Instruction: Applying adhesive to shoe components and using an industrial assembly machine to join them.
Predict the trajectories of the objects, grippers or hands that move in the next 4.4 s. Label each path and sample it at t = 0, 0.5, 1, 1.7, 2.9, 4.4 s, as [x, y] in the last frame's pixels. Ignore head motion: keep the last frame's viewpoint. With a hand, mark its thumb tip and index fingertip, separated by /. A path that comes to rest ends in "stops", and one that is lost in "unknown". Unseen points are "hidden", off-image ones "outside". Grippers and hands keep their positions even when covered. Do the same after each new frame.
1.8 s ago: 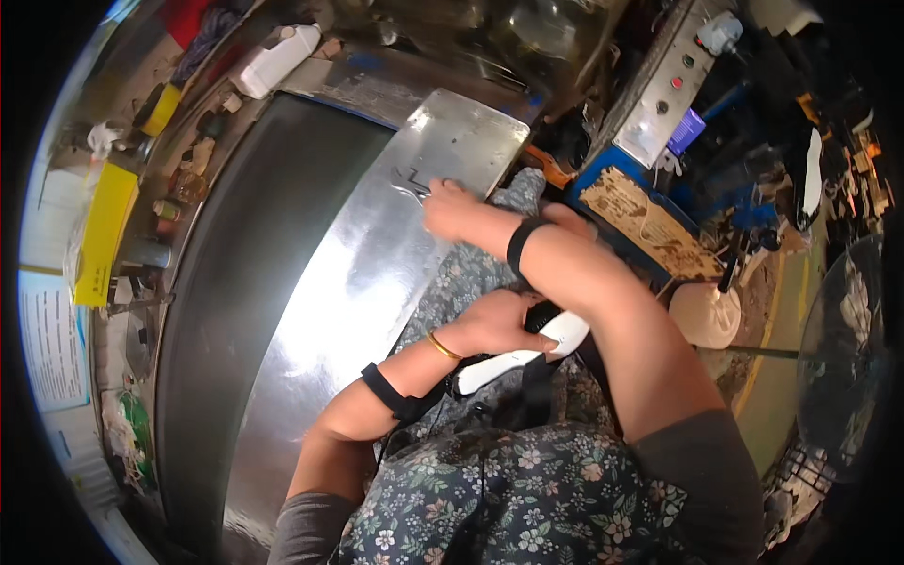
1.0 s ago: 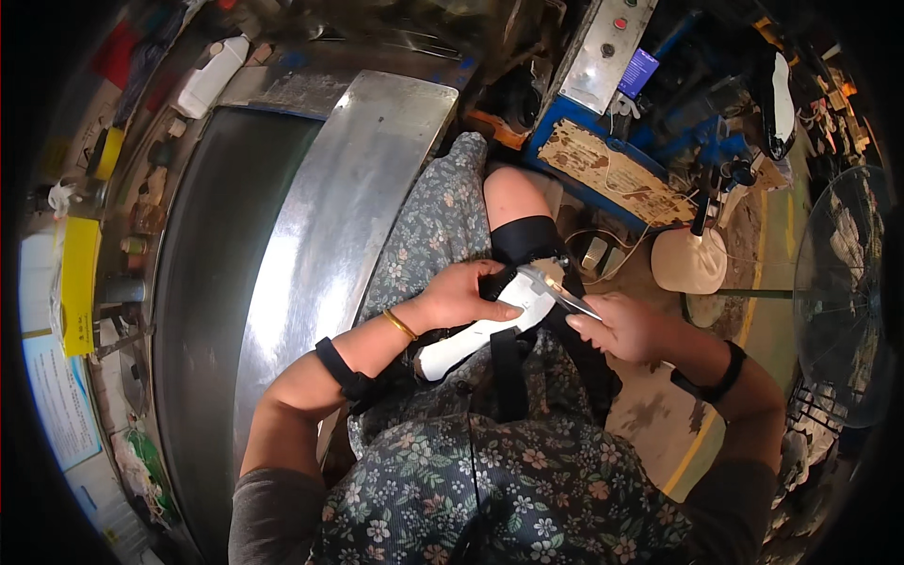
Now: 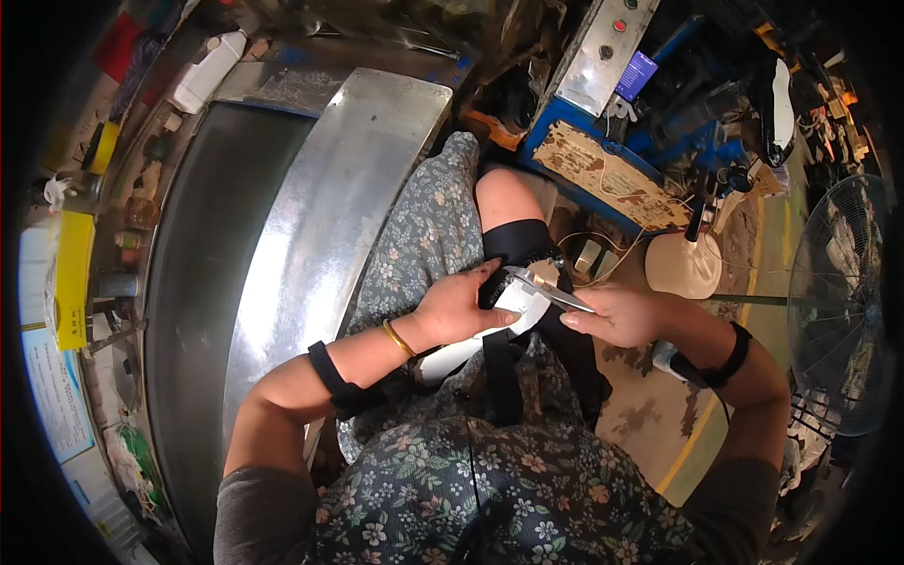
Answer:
metal lasting pliers: [554, 294] [554, 289] [560, 303] [558, 275] [385, 134] [368, 150]
black leather shoe on last: [477, 328] [479, 319] [467, 326] [463, 319] [330, 236] [371, 36]
black leather shoe on last: [778, 109] [778, 109] [778, 109] [778, 109] [778, 109] [461, 327]
left hand: [511, 321]/[490, 258] [507, 317]/[495, 247] [542, 294]/[511, 284] [519, 328]/[499, 281] [363, 270]/[336, 231] [469, 295]/[453, 260]
right hand: [567, 322]/[581, 324] [562, 306]/[575, 294] [570, 315]/[579, 300] [564, 308]/[573, 317] [392, 170]/[393, 146] [507, 279]/[479, 261]

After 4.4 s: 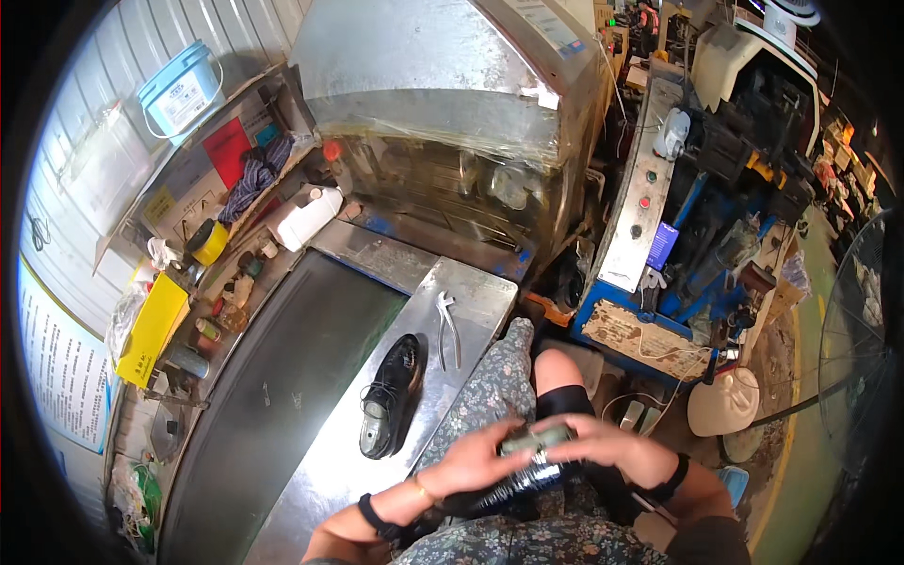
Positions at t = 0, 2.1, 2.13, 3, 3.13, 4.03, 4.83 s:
black leather shoe on last: [520, 466] [763, 212] [761, 214] hidden hidden hidden hidden
left hand: [526, 447]/[515, 423] [441, 449]/[440, 439] [441, 448]/[440, 438] [384, 473]/[356, 463] [386, 473]/[356, 461] unknown
right hand: [555, 436]/[534, 424] [753, 252]/[765, 218] [748, 253]/[763, 219] [528, 390]/[514, 353] [474, 401]/[455, 365] unknown

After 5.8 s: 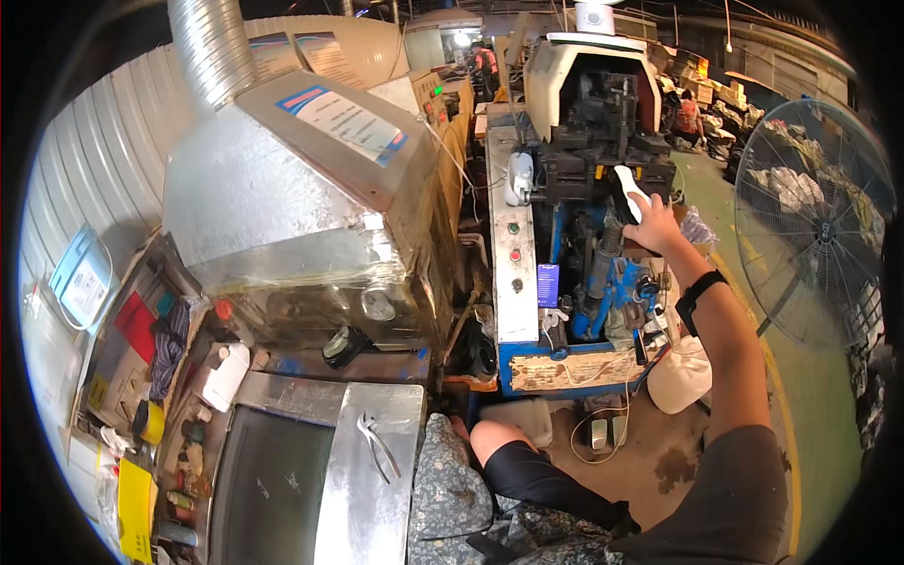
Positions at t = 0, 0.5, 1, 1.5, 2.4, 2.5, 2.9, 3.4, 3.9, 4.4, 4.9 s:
black leather shoe on last: [630, 195] [592, 275] [453, 529] [405, 552] [436, 459] [421, 409] [356, 335] stops
left hand: outside [429, 495]/[420, 480] [396, 519]/[398, 507] outside/[349, 541] [391, 557]/[384, 545] [396, 560]/[384, 550] outside/[421, 558] [451, 556]/[433, 542] [425, 448]/[416, 430] [424, 409]/[405, 388] [423, 407]/[404, 386]
right hand: [629, 234]/[633, 194] [589, 356]/[616, 301] [466, 525]/[433, 499] outside/[436, 544] [464, 465]/[452, 440] [426, 423]/[423, 399] [429, 479]/[422, 469] [560, 365]/[554, 358] [567, 331]/[556, 321] [549, 325]/[557, 325] [517, 351]/[517, 345]

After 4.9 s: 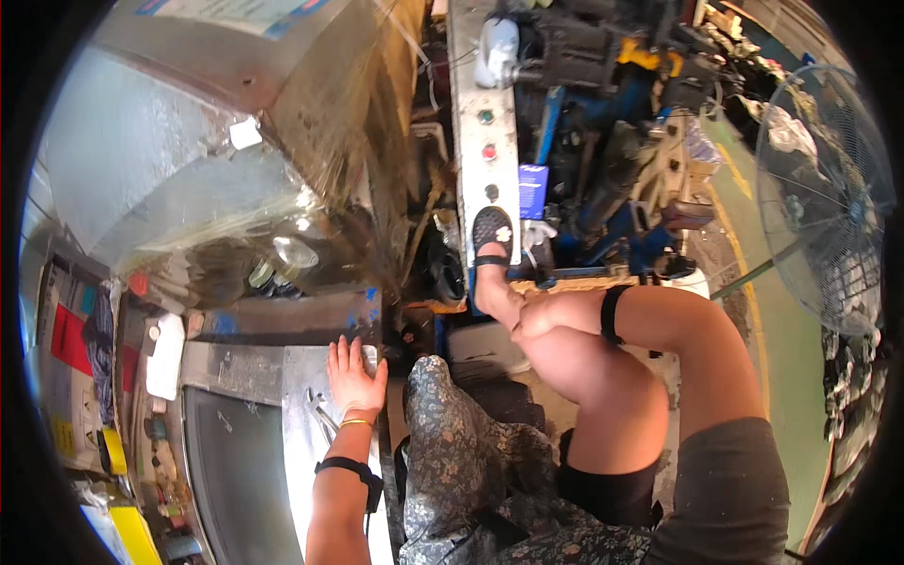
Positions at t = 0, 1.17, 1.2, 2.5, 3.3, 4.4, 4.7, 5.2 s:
glass jar of tea: [175, 510] [175, 510] [175, 510] [195, 490] outside hidden hidden hidden
red jar lid: [161, 492] [161, 492] [161, 492] [179, 492] outside hidden hidden hidden
left hand: [382, 365]/[355, 339] outside outside [188, 486]/[172, 484] [355, 564]/[326, 543] unknown
right hand: [498, 291]/[496, 279] [465, 325]/[472, 318] [461, 327]/[470, 316] [328, 553]/[304, 532] outside/[327, 561] [566, 330]/[559, 323] [573, 326]/[566, 327] [571, 327]/[565, 332]

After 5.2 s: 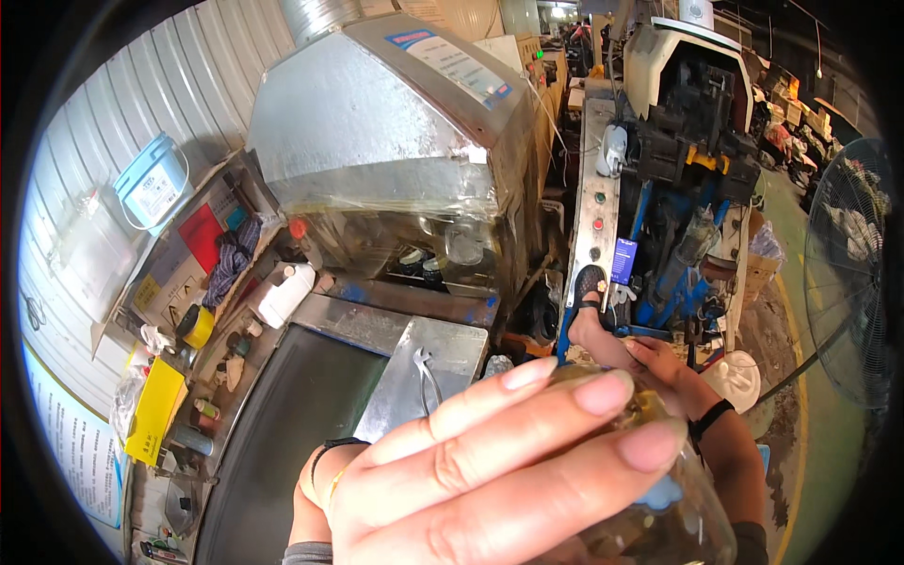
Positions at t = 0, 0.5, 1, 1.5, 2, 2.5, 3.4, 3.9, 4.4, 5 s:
left hand: outside/[608, 433] outside/[605, 437] outside/[602, 434] outside/[592, 438] outside/[588, 444] outside/[589, 451] outside/[589, 454] outside/[588, 460] [558, 564]/[590, 464] [566, 564]/[588, 476]

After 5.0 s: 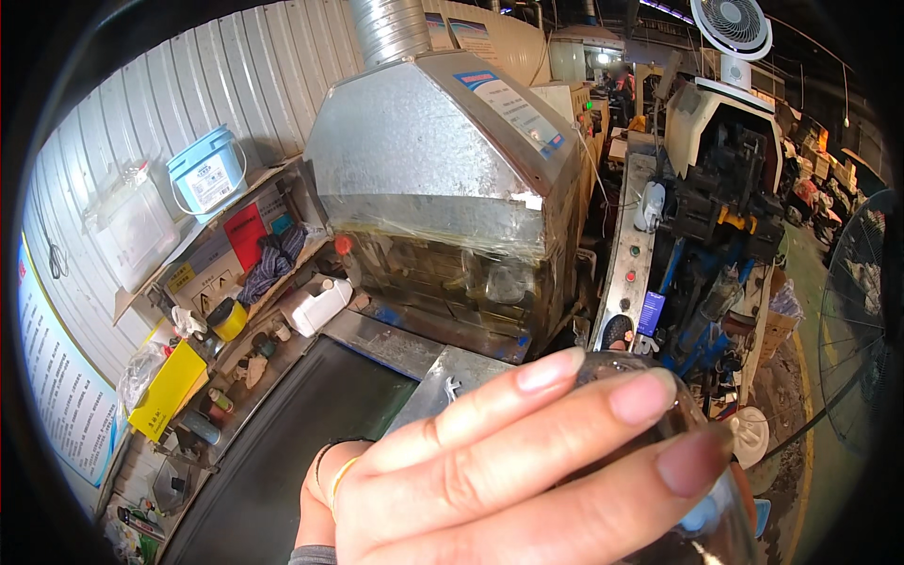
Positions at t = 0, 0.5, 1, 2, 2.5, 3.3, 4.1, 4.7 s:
glass jar of tea: [664, 473] [664, 487] [589, 531] [459, 485] [305, 430] [253, 375] stops
red jar lid: hidden hidden hidden [444, 494] [291, 417] [247, 366] stops
left hand: [623, 533]/[651, 448] [618, 528]/[649, 448] [582, 557]/[599, 445] [503, 498]/[461, 442] [330, 425]/[299, 423] [266, 368]/[241, 385] [405, 509]/[377, 491] [404, 498]/[377, 482]
right hand: [645, 400]/[643, 400] [645, 402]/[641, 402] [649, 388]/[649, 382] [464, 492]/[463, 442] [401, 477]/[394, 451] [388, 491]/[381, 465] [404, 488]/[389, 462] [445, 495]/[427, 471]

